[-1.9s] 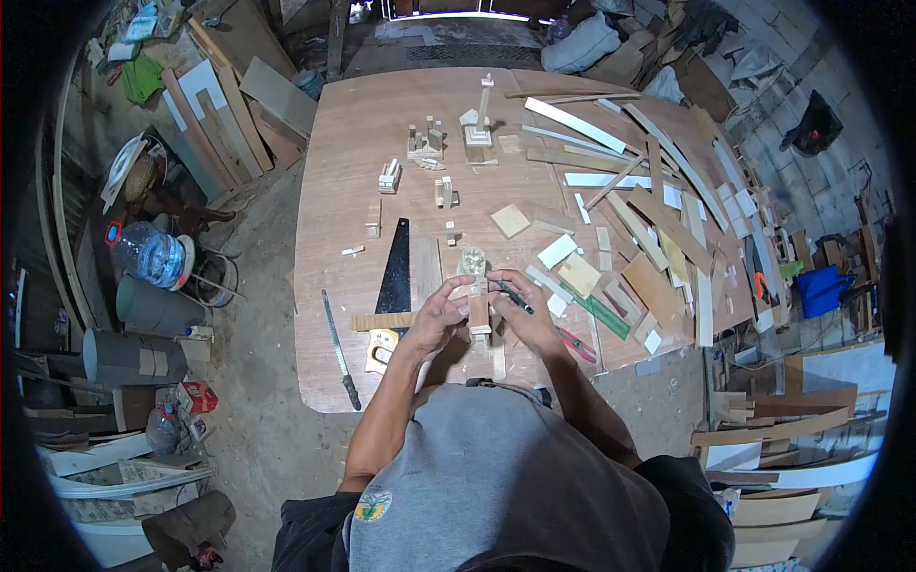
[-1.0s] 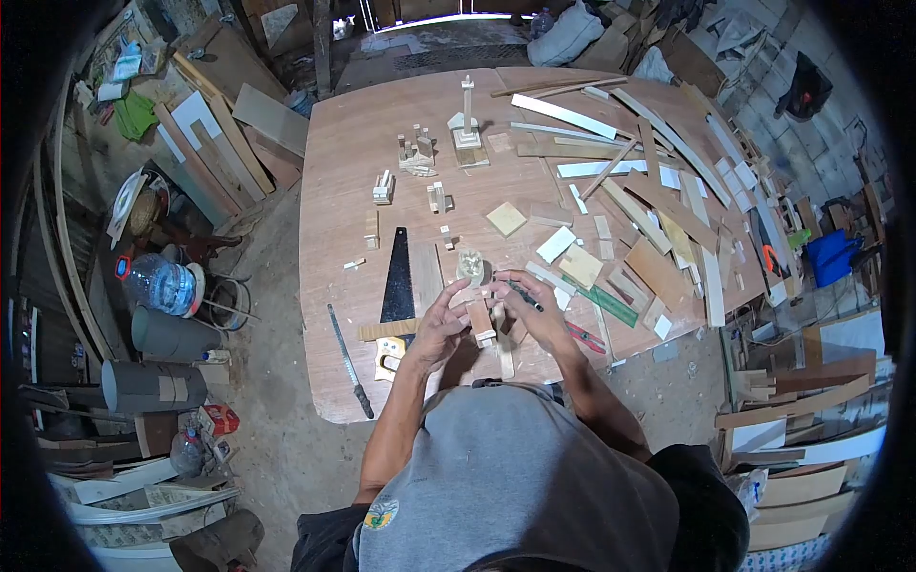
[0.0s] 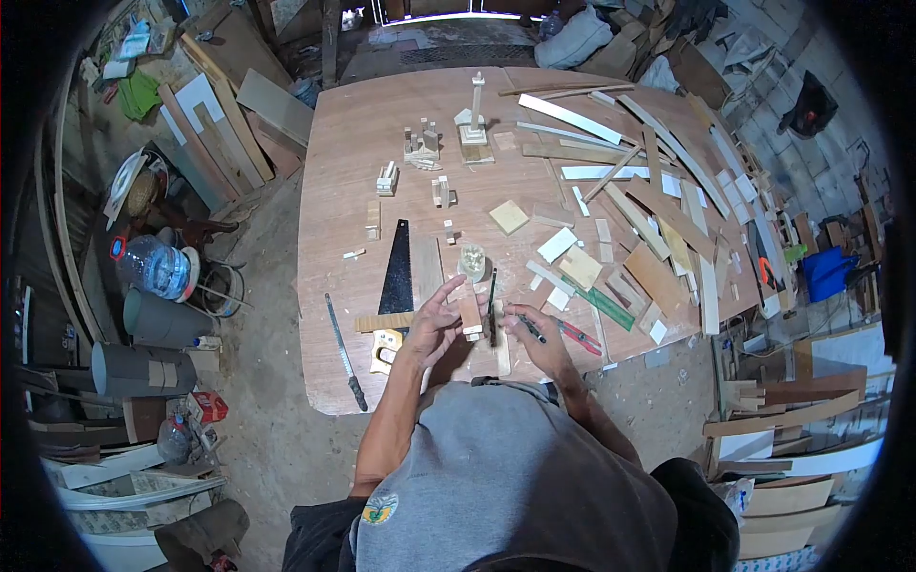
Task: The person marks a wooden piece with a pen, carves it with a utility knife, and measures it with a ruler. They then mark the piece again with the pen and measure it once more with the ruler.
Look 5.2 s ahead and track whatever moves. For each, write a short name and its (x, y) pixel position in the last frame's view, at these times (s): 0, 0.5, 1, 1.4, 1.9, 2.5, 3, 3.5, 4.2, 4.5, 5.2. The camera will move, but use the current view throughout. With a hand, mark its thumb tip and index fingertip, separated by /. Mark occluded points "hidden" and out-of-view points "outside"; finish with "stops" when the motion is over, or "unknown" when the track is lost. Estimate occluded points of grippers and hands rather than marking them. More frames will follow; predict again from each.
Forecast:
dark marking pen: (530, 327) (529, 312) (529, 308) (530, 307) (518, 310) (511, 318) (515, 316) (521, 307) (521, 299) stops
left hand: (461, 314)/(463, 278) (473, 318)/(471, 280) (482, 318)/(474, 279) (485, 321)/(479, 281) (483, 315)/(474, 279) (481, 300)/(480, 296) (481, 300)/(475, 292) (479, 302)/(469, 293) (486, 307)/(481, 295) (485, 305)/(483, 299) (480, 301)/(479, 298)
right hand: (512, 319)/(506, 312) (507, 307)/(504, 296) (507, 303)/(505, 289) (508, 302)/(506, 287) (494, 320)/(499, 286) (491, 316)/(497, 283) (496, 315)/(495, 286) (497, 305)/(497, 283) (495, 302)/(495, 280) stops

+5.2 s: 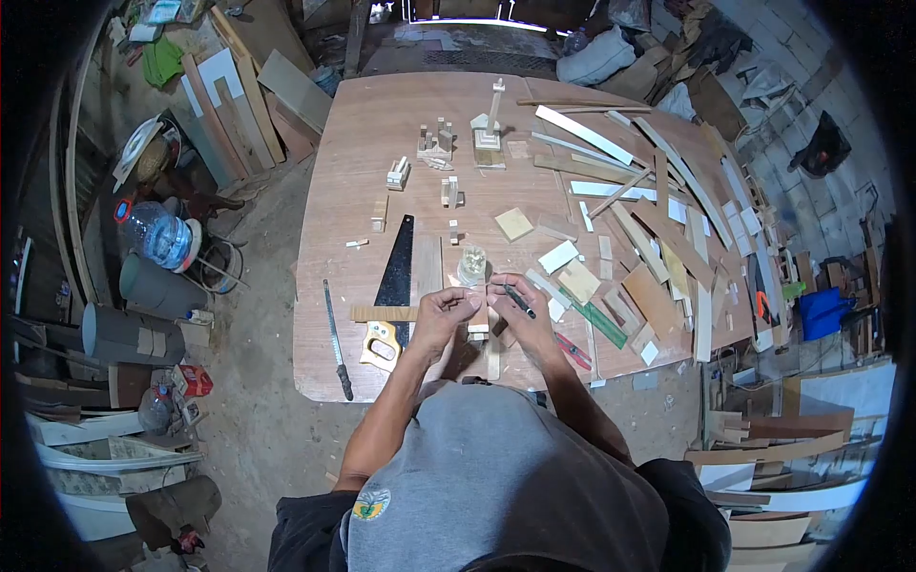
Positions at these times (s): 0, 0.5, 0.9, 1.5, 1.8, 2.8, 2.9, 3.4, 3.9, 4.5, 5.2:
small reddish-brown wooden piece: (478, 313) (470, 308) (431, 313) (446, 343) (450, 347) (452, 351) (455, 353) (460, 356) (457, 352) (458, 346) (461, 344)
left hand: (478, 301)/(477, 298) (468, 297)/(468, 302) (435, 299)/(437, 302) (446, 333)/(446, 332) (449, 347)/(446, 348) (444, 364)/(439, 354) (447, 363)/(441, 357) (454, 369)/(447, 361) (450, 363)/(443, 352) (453, 358)/(445, 348) (457, 357)/(446, 347)
right hand: (490, 299)/(491, 282) (503, 298)/(501, 288) (538, 331)/(535, 337) (556, 348)/(566, 334) (563, 358)/(572, 343) (579, 367)/(587, 361) stops

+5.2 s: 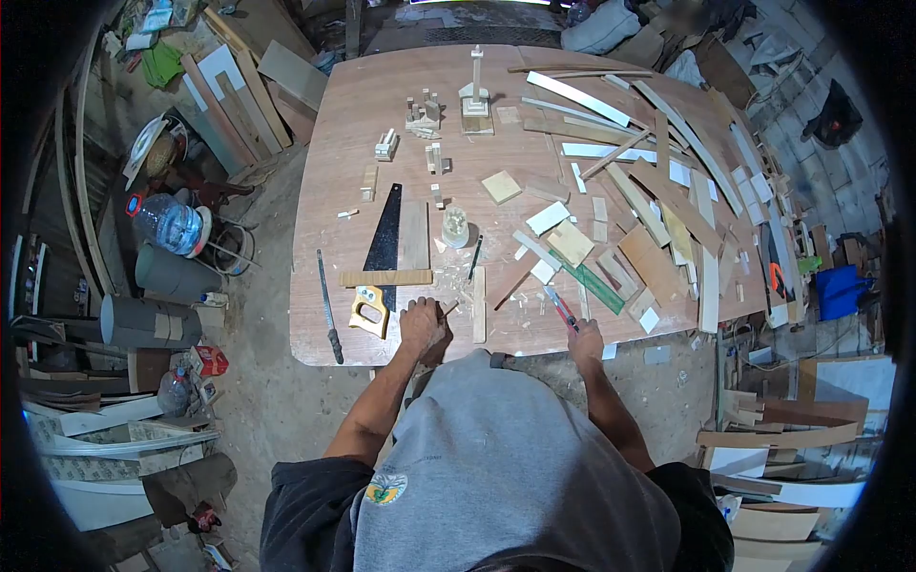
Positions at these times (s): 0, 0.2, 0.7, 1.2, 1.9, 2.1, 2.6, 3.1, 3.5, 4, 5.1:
small reddish-brown wooden piece: (448, 307) (448, 308) (449, 311) (447, 317) (434, 322) stops
dark marking pen: hidden hidden hidden hidden hidden hidden hidden hidden hidden (558, 252) (622, 211)
red utility knife: (563, 310) (561, 309) (561, 307) (573, 301) (579, 303) (579, 303) (579, 303) (579, 303) (572, 298) (569, 298) (630, 234)
green ruler: (590, 280) (590, 280) (590, 280) (590, 280) (585, 279) (589, 287) (608, 297) (524, 298) (510, 246) (523, 223) (523, 223)
left hand: (441, 319)/(430, 309) (443, 324)/(431, 314) (442, 323)/(433, 312) (435, 329)/(434, 314) (427, 331)/(420, 317) (426, 336)/(419, 321) (430, 341)/(415, 315) (526, 304)/(531, 311) (509, 291)/(508, 290) (561, 249)/(564, 252) (631, 209)/(634, 201)
right hand: (570, 331)/(578, 325) (570, 331)/(579, 325) (571, 330)/(579, 323) (586, 305)/(591, 300) (601, 297)/(609, 285) (599, 307)/(612, 294) (621, 325)/(631, 318) (533, 332)/(544, 323) (560, 282)/(562, 285) (579, 298)/(585, 286) (648, 224)/(653, 227)

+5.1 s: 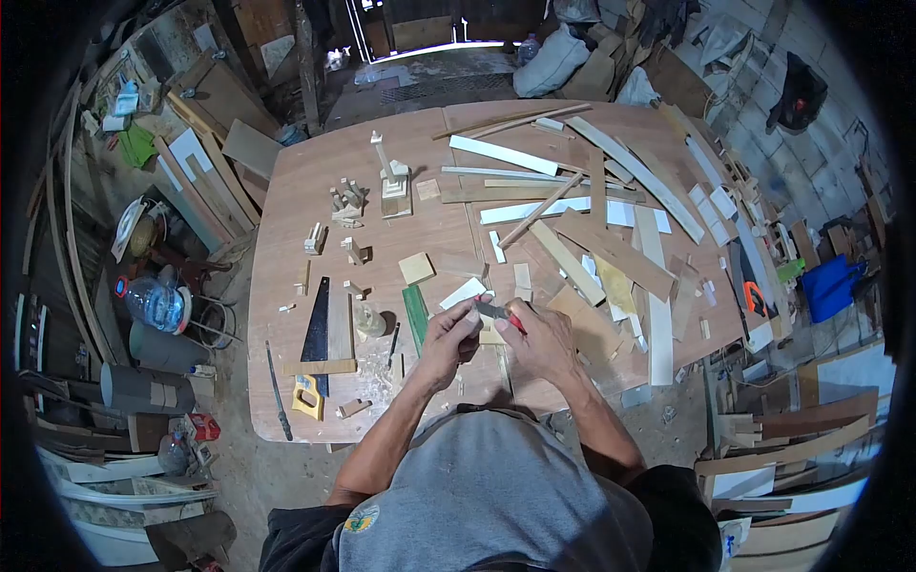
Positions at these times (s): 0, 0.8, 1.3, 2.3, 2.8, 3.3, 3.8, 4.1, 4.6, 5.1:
dark marking pen: (469, 313) (451, 321) (452, 323) (449, 316) (451, 324) (447, 324) (449, 319) (447, 326) stops
red utility knife: (511, 320) (502, 316) (501, 316) (515, 301) (503, 318) (499, 316) (504, 319) (499, 320) stops
left hand: (475, 311)/(489, 296) (469, 315)/(479, 299) (470, 321)/(480, 300) (463, 316)/(460, 290) (469, 322)/(465, 297) (464, 320)/(464, 297) (457, 318)/(471, 302) (465, 324)/(474, 305) (458, 324)/(471, 324) (458, 326)/(471, 312)
right hand: (498, 323)/(515, 321) (482, 324)/(510, 319) (483, 327)/(509, 317) (493, 307)/(514, 312) (480, 326)/(505, 324) (476, 324)/(501, 312) (480, 325)/(505, 324) (477, 330)/(498, 322) stops

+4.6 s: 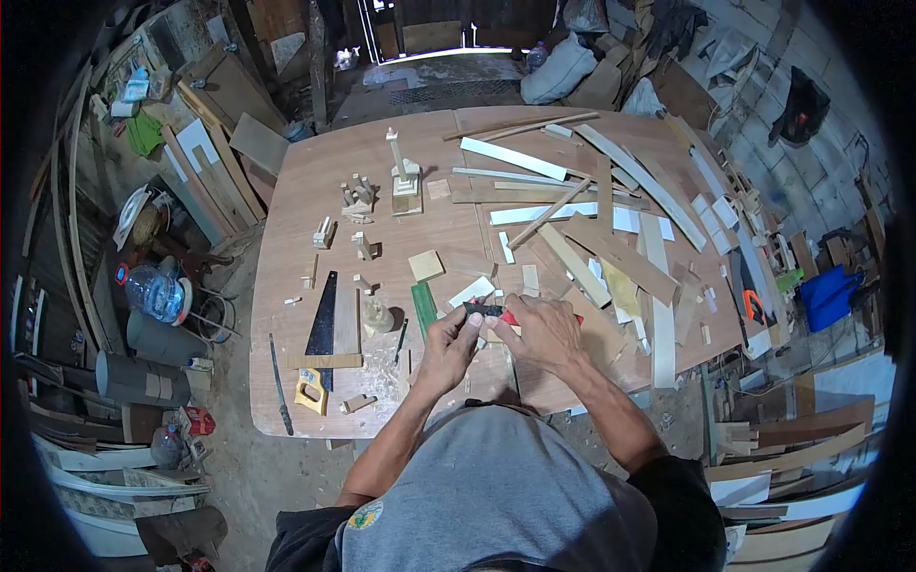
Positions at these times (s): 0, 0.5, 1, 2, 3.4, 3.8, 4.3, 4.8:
left hand: (479, 314)/(491, 316) (479, 316)/(490, 303) (475, 314)/(487, 307) (474, 315)/(486, 300) (476, 321)/(486, 309) (476, 322)/(479, 298) stops
right hand: (494, 324)/(518, 315) (494, 327)/(520, 321) (491, 324)/(510, 310) (489, 317)/(512, 307) (487, 328)/(510, 317) (486, 328)/(509, 317) (483, 329)/(511, 319) (506, 306)/(522, 316)

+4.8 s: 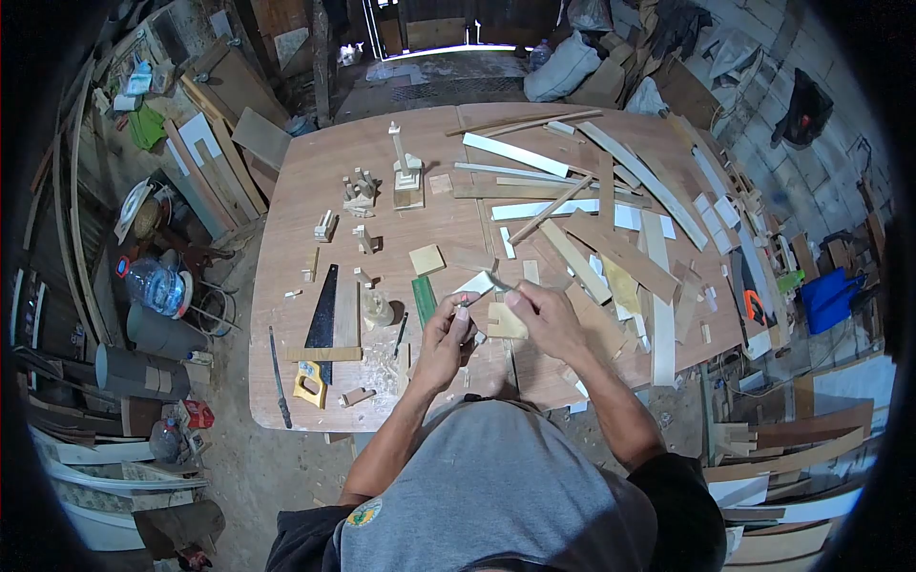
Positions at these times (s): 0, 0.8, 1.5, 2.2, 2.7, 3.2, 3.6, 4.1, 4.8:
dark marking pen: (457, 310) (461, 314) (461, 313) (461, 317) (465, 317) (468, 320) (432, 356) (440, 381) (437, 411)
red utility knife: (517, 295) (504, 312) (518, 296) (504, 315) (510, 319) (504, 319) (503, 352) (523, 357) (523, 357)
left hand: (465, 308)/(478, 296) (473, 312)/(479, 291) (475, 314)/(476, 292) (475, 316)/(478, 294) (480, 320)/(482, 299) (473, 317)/(482, 308) (435, 349)/(443, 351) (428, 371)/(435, 373) (337, 399)/(336, 400)
right hand: (506, 298)/(522, 309) (487, 319)/(511, 314) (501, 299)/(516, 309) (487, 320)/(505, 312) (493, 323)/(512, 324) (489, 323)/(512, 318) (503, 354)/(512, 351) (457, 389)/(459, 383) (451, 439)/(451, 428)

